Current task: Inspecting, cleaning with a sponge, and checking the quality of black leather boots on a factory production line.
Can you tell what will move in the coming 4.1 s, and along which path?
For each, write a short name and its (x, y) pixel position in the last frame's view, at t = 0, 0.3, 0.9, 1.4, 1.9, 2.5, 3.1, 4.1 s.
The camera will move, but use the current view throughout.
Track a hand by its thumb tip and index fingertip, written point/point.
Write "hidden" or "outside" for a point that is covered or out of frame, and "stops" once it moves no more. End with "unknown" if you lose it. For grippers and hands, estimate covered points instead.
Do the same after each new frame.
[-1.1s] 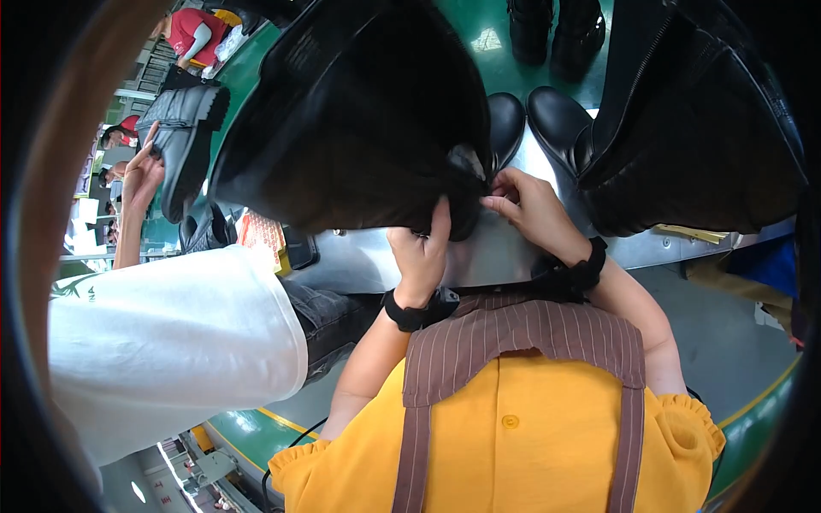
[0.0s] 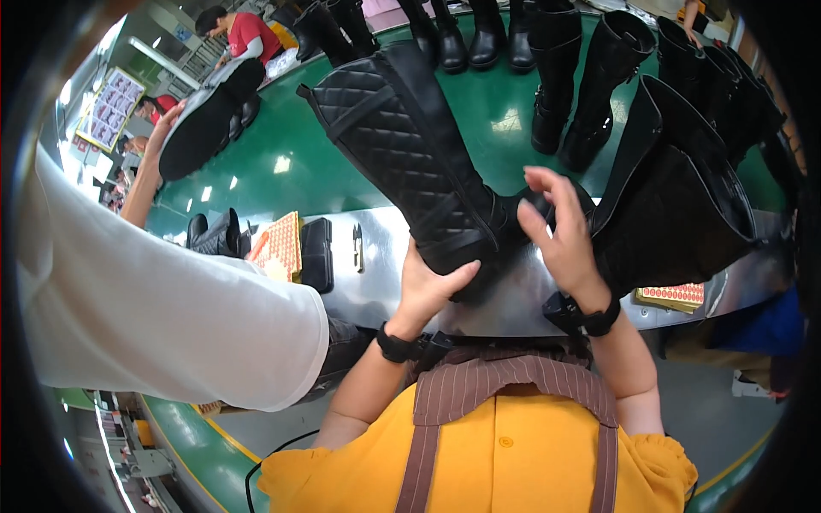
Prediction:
tall black quilted leather boot: (417, 167) (413, 174) (468, 129) (478, 135) (502, 122) (486, 144) (495, 165) (409, 153)
left hand: (475, 267)/(440, 224) (465, 261)/(432, 215) (497, 275)/(412, 186) (512, 271)/(425, 179) (524, 276)/(475, 202) (520, 243)/(471, 192) (514, 246)/(481, 209) (465, 226)/(386, 195)
right hand: (515, 209)/(529, 166) (505, 277)/(515, 199) (479, 242)/(502, 175) (484, 221)/(508, 156) (474, 237)/(478, 212) (498, 268)/(494, 242) (522, 248)/(534, 223) (558, 330)/(552, 306)

